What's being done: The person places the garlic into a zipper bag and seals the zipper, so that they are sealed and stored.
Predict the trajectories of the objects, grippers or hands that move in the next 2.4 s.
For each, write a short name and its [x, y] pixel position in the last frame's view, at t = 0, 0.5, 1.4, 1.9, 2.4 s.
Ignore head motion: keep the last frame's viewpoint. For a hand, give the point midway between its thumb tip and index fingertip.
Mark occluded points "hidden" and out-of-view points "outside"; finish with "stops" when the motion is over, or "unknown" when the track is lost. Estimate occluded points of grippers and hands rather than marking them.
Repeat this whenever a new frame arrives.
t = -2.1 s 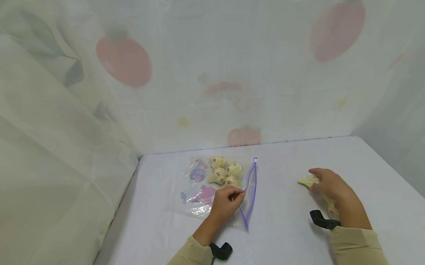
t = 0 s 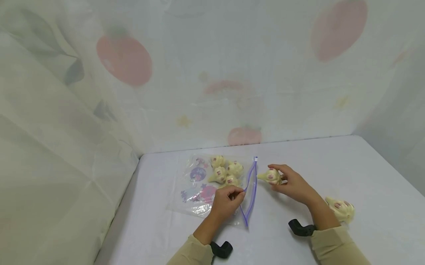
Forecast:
garlic bulb: [272, 177] [258, 180] [247, 179] [244, 177] [239, 175]
right hand: [266, 177] [254, 181] [247, 177] [247, 179] [241, 181]

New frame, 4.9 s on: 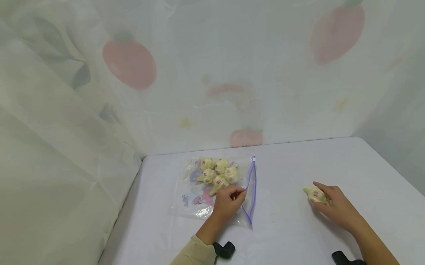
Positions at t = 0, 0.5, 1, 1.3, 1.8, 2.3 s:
garlic bulb: [318, 196] [298, 185] [270, 176] [259, 174] [249, 181] [241, 183]
right hand: [310, 194] [292, 182] [265, 174] [255, 172] [246, 181] [245, 186]

